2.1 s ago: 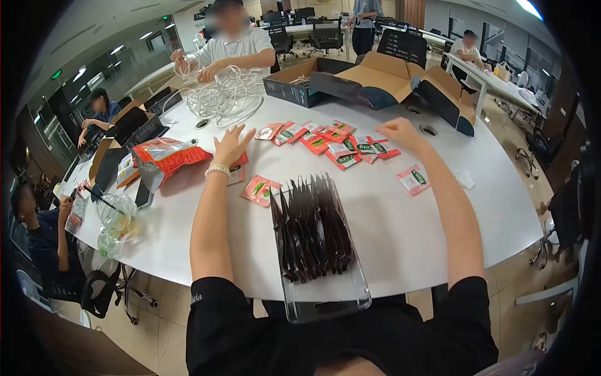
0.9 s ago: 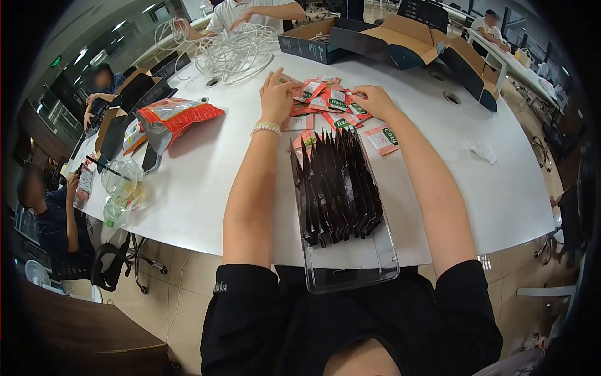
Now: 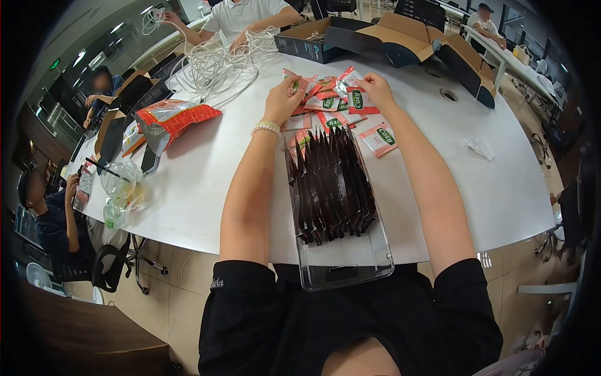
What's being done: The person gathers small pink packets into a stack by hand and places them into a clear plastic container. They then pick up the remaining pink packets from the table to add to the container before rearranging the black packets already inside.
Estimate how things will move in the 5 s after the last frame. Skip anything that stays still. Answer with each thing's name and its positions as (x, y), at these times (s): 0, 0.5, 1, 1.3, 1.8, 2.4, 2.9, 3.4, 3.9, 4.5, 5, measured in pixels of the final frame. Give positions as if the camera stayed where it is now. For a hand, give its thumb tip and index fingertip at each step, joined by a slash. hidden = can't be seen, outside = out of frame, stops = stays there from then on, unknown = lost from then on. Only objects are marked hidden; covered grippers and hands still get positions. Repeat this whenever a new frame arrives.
stack of pink packets: (294, 85) (308, 91) (315, 73) (289, 64) (290, 71) (329, 77) (290, 72) (280, 73) (262, 78) (263, 79) (293, 77)
left hand: (302, 88)/(298, 77) (312, 88)/(307, 85) (319, 79)/(318, 79) (300, 65)/(307, 66) (297, 72)/(305, 72) (342, 85)/(341, 87) (298, 75)/(305, 76) (292, 72)/(295, 76) (270, 76)/(274, 75) (272, 74)/(276, 76) (303, 70)/(300, 74)
right hand: (354, 80)/(360, 85) (357, 70)/(359, 83) (333, 86)/(333, 93) (346, 109)/(340, 105) (349, 100)/(355, 104) (346, 75)/(350, 86) (324, 105)/(326, 95) (326, 109)/(337, 106) (313, 93)/(318, 91) (305, 97)/(305, 80) (303, 94)/(296, 85)

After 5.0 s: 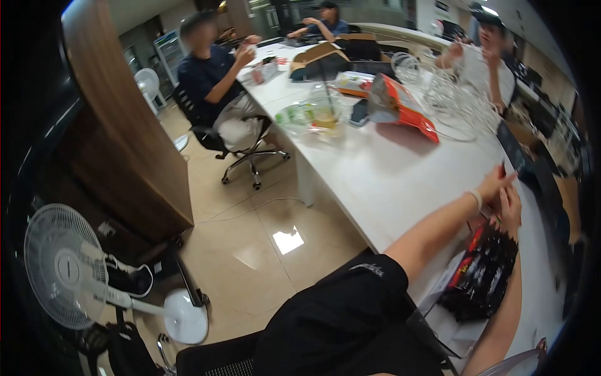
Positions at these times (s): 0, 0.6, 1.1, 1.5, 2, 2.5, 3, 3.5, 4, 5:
stack of pink packets: (502, 171) (491, 155) (484, 152) (494, 165) (509, 177) (499, 169) (502, 173) (498, 175) (507, 180) (501, 178)
left hand: (513, 175)/(506, 173) (496, 158)/(495, 164) (492, 149)/(493, 160) (504, 157)/(500, 163) (512, 188)/(515, 184) (510, 180)/(504, 164) (511, 184)/(506, 167) (509, 170)/(507, 165) (516, 181)/(518, 174) (509, 191)/(504, 169)
right hand: (502, 192)/(503, 180) (488, 201)/(490, 192) (513, 189)/(510, 190) (528, 196)/(521, 197) (521, 187)/(516, 192) (524, 213)/(525, 216) (518, 216)/(520, 214) (527, 194)/(521, 194) (515, 186)/(510, 194) (507, 208)/(515, 208)

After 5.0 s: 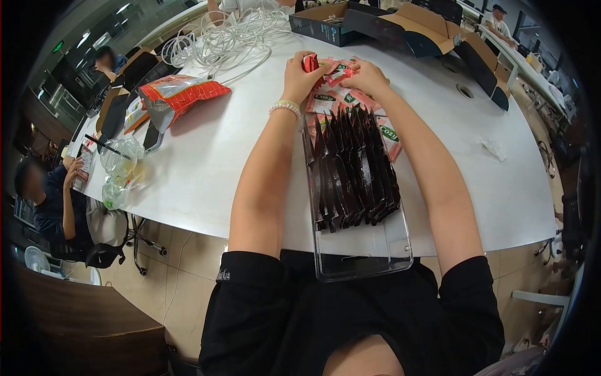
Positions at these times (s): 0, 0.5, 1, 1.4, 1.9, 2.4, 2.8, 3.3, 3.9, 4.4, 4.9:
stack of pink packets: (311, 64) (313, 68) (302, 68) (288, 64) (287, 65) (288, 65) (297, 66) (301, 67) (298, 66) (314, 69) (320, 69)
left hand: (328, 67)/(309, 54) (324, 56)/(310, 48) (304, 53)/(285, 50) (296, 56)/(265, 52) (293, 54)/(261, 62) (293, 54)/(260, 56) (305, 55)/(278, 54) (311, 57)/(279, 53) (307, 54)/(282, 55) (326, 61)/(303, 52) (338, 76)/(320, 55)
right hand: (342, 82)/(352, 74) (347, 56)/(343, 53) (341, 58)/(334, 51) (333, 78)/(330, 75) (312, 103)/(313, 88) (320, 95)/(322, 81) (331, 92)/(333, 88) (329, 91)/(335, 86) (337, 75)/(334, 73) (338, 70)/(335, 66) (369, 80)/(368, 72)

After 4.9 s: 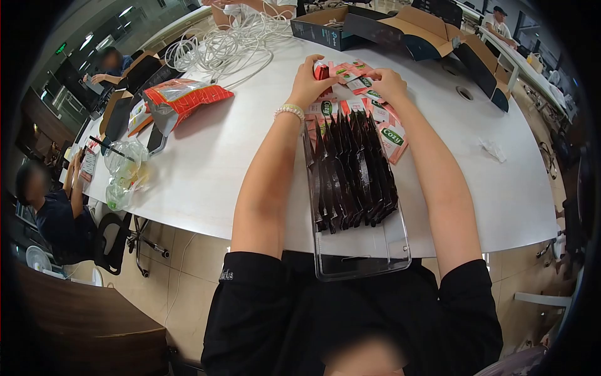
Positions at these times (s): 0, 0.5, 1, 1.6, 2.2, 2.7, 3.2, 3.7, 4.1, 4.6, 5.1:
stack of pink packets: (321, 73) (310, 73) (312, 81) (311, 78) (306, 75) (312, 72) (293, 71) (299, 72) (309, 74) stops
pink Cozy tea packet: (322, 109) (322, 109) (322, 109) (322, 109) (320, 109) (319, 110) (322, 96) (330, 92) stops
pink Cozy tea packet: hidden hidden hidden hidden hidden hidden (355, 107) (363, 107) (348, 70) (322, 67) hidden
left hand: (338, 80)/(321, 59) (317, 59)/(301, 55) (307, 53)/(321, 58) (309, 55)/(322, 57) (299, 50)/(311, 54) (309, 57)/(319, 62) (280, 54)/(288, 57) (288, 53)/(297, 60) (306, 54)/(312, 62) (309, 55)/(319, 60) (312, 56)/(321, 59)
right hand: (369, 84)/(369, 76) (351, 84)/(356, 81) (326, 79)/(320, 73) (321, 89)/(326, 77) (308, 106)/(305, 98) (310, 98)/(303, 90) (333, 104)/(331, 82) (357, 102)/(360, 95) (355, 65)/(355, 59) (330, 70)/(327, 71) (329, 89)/(328, 78)

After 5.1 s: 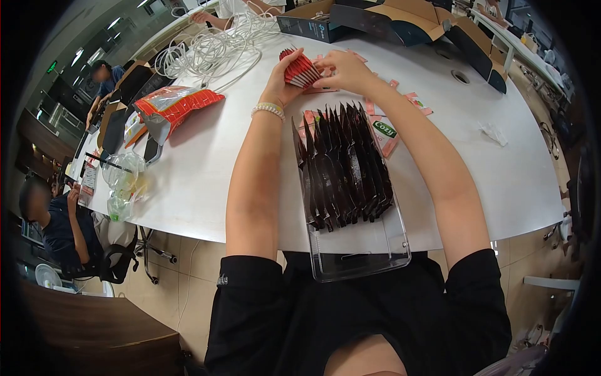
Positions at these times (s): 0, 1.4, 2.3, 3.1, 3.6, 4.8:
stack of pink packets: (300, 70) (278, 68) (279, 68) (281, 68) (283, 68) (290, 69)
left hand: (297, 51)/(308, 53) (263, 54)/(271, 56) (264, 55)/(272, 57) (266, 55)/(275, 57) (269, 54)/(277, 57) (282, 52)/(289, 55)
right hand: (318, 83)/(316, 72) (320, 90)/(323, 80) (330, 85)/(334, 63) (350, 119)/(337, 90) (359, 114)/(347, 92) (351, 109)/(341, 99)

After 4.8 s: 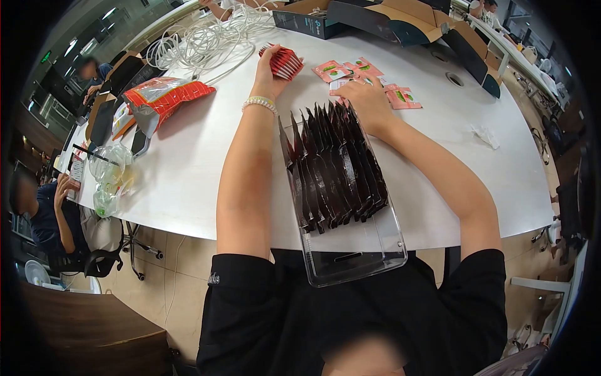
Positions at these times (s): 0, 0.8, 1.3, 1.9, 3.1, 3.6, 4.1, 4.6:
clear plastic container of black packets: (342, 191) (342, 191) (342, 168) (343, 159) stops
stack of pink packets: (285, 63) hidden hidden (355, 12) (268, 20) (402, 49) (415, 59) (292, 27)
pink Cozy tea packet: hidden hidden hidden hidden hidden hidden (455, 47) (402, 101)
left hand: (278, 46)/(284, 49) outside unknown
right hand: (345, 106)/(335, 95) (391, 191)/(401, 147) (390, 136)/(370, 124) (375, 89)/(357, 73) (391, 143)/(385, 141) (403, 115)/(403, 102) (427, 68)/(425, 1) (416, 99)/(418, 87)

